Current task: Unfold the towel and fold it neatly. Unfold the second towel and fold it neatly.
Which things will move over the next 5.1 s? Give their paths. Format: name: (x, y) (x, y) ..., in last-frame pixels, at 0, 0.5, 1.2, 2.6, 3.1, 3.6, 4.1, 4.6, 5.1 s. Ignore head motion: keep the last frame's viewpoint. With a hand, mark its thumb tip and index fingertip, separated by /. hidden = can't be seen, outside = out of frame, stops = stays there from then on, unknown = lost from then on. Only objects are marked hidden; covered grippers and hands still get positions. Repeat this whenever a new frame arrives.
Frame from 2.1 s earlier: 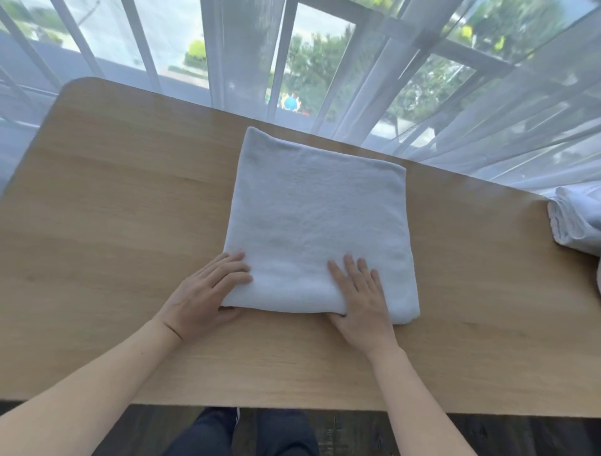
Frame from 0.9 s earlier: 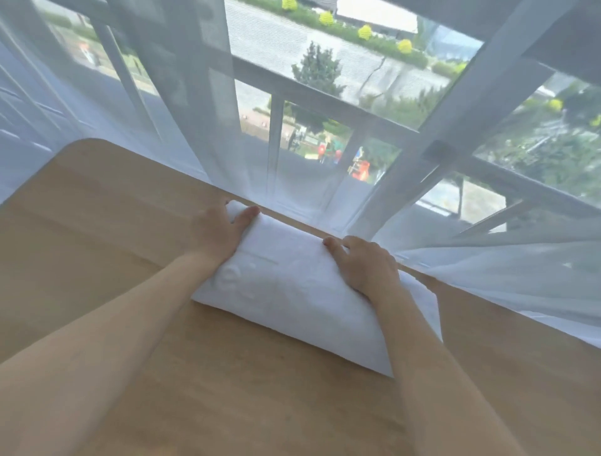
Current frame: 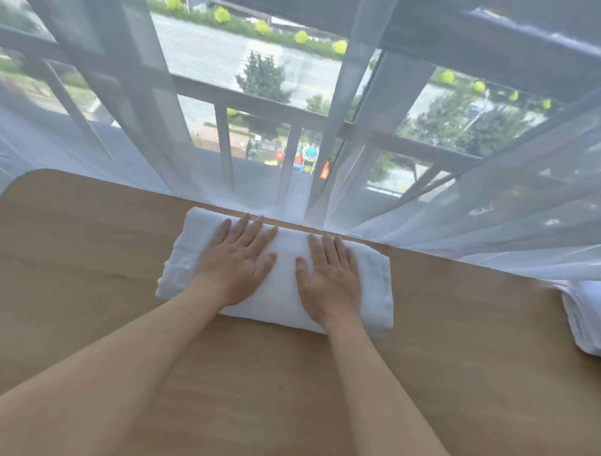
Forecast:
white towel: (282, 273) (282, 273) (281, 276) (88, 211) (94, 213) stops
left hand: (271, 250)/(272, 221) (266, 259)/(267, 226) (220, 236)/(179, 216) (21, 162)/outside (65, 194)/(86, 166) (75, 203)/(94, 176) (111, 235)/(126, 238) outside outside
right hand: (301, 258)/(313, 234) (304, 258)/(310, 227) (330, 265)/(363, 246) (145, 196)/(191, 190) (93, 199)/(132, 179) (105, 204)/(141, 182) (147, 255)/(177, 217) outside outside

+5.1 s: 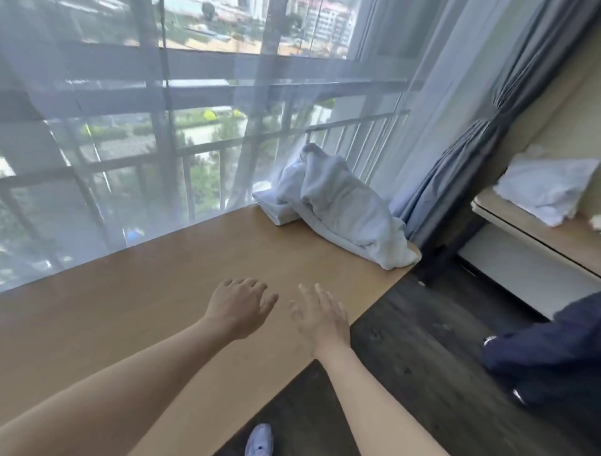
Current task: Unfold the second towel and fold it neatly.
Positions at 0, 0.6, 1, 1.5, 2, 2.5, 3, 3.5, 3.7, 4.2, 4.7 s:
white towel: (347, 207) (347, 207) (347, 207) (342, 212) (342, 212) (351, 213) (329, 242) (254, 326) (221, 333) (178, 311) (173, 315)
left hand: (275, 294)/(264, 291) (330, 223)/(321, 224) (343, 200)/(330, 188) (343, 186)/(322, 173) (340, 180)/(322, 183) (345, 177)/(329, 184) (289, 226)/(266, 240) (169, 335)/(143, 369) (109, 356)/(83, 395) (50, 340)/(30, 369) (41, 332)/(40, 354)
right hand: (293, 300)/(301, 283) (357, 241)/(365, 234) (370, 211)/(371, 205) (351, 196)/(361, 192) (353, 197)/(361, 200) (367, 184)/(367, 194) (321, 221)/(328, 232) (213, 313)/(226, 318) (175, 330)/(187, 333) (126, 302)/(138, 306) (82, 330)/(79, 319)

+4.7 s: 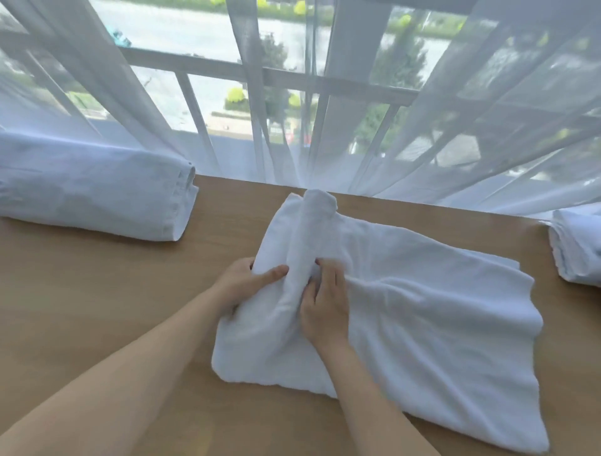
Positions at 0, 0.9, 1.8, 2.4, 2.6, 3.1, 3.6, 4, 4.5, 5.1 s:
white towel: (385, 315) (313, 324) (328, 324) (350, 330) (353, 327) (356, 324) (350, 322) (349, 325) (336, 316) (336, 316)
left hand: (290, 266)/(275, 272) (189, 301)/(212, 299) (211, 257)/(211, 249) (220, 253)/(211, 242) (214, 249)/(201, 241) (202, 314)/(195, 293) (181, 355)/(183, 336) (176, 336)/(158, 317) (334, 347)/(337, 314) (467, 311)/(464, 277)
right hand: (314, 280)/(314, 265) (239, 307)/(257, 279) (251, 320)/(272, 291) (251, 321)/(283, 295) (251, 323)/(280, 295) (256, 321)/(283, 294) (254, 321)/(282, 294) (261, 330)/(279, 301) (362, 335)/(373, 305) (482, 353)/(504, 332)

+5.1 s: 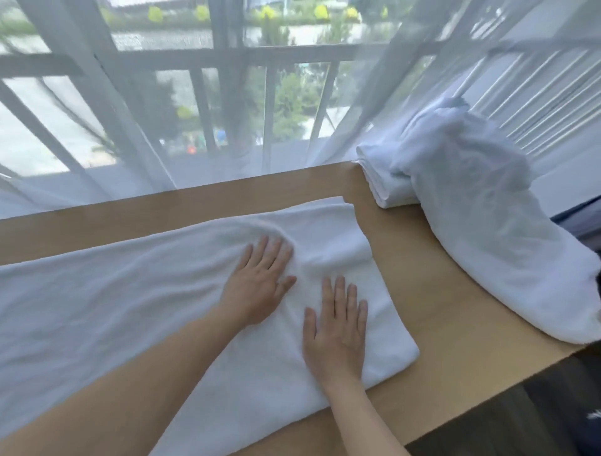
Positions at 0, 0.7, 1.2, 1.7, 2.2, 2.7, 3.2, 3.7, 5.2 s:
white towel: (178, 329) (224, 308) (166, 329) stops
left hand: (291, 273)/(286, 240) (319, 196)/(312, 197) (270, 268)/(262, 248) (227, 297)/(217, 266) (240, 302)/(222, 266) (233, 298)/(218, 263) (241, 305)/(230, 264) (242, 303)/(230, 267) (235, 299)/(225, 269)
right hand: (312, 309)/(331, 279) (337, 297)/(348, 273) (337, 293)/(350, 274) (248, 304)/(251, 269) (269, 247)/(275, 216) (304, 210)/(309, 189) (269, 293)/(277, 261) (361, 289)/(379, 266) (252, 272)/(261, 242)

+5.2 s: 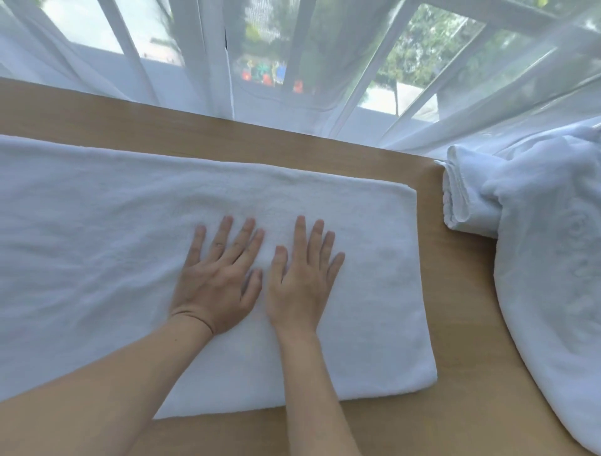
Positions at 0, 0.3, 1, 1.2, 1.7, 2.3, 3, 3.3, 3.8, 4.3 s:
left hand: (256, 269)/(256, 231) (250, 265)/(255, 225) (209, 199)/(225, 166) (211, 181)/(224, 149) (126, 288)/(119, 239) (60, 279)/(68, 231) (53, 193)/(48, 152) outside (31, 342)/(11, 289) (219, 311)/(217, 262)
right hand: (285, 248)/(306, 218) (266, 285)/(286, 260) (194, 287)/(231, 256) (195, 288)/(232, 256) (188, 286)/(229, 255) (94, 323)/(122, 276) (100, 318)/(129, 271) (100, 319)/(128, 270) (100, 313)/(126, 270) (278, 310)/(294, 282)

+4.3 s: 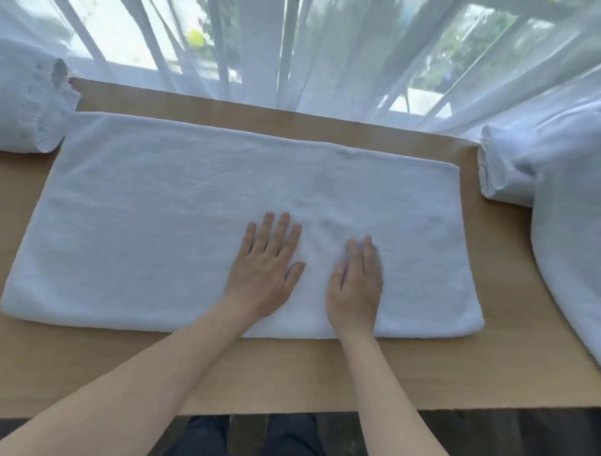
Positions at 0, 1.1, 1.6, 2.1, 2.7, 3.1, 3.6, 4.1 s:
white towel: (254, 226) (346, 214) (271, 226) (139, 217) (127, 219) (145, 223) (153, 224) (151, 222)
left hand: (300, 261)/(293, 224) (471, 198)/(457, 170) (364, 148)/(351, 146) (124, 110)/(128, 104) (73, 145)/(42, 120) (70, 157)/(57, 157) (53, 156)/(55, 163) (54, 154)/(43, 158)
right hand: (345, 263)/(356, 241) (456, 227)/(460, 251) (320, 203)/(334, 226) (62, 202)/(100, 223) (17, 211)/(35, 237) (73, 239)/(67, 242) (129, 259)/(151, 233) (158, 255)/(181, 223)

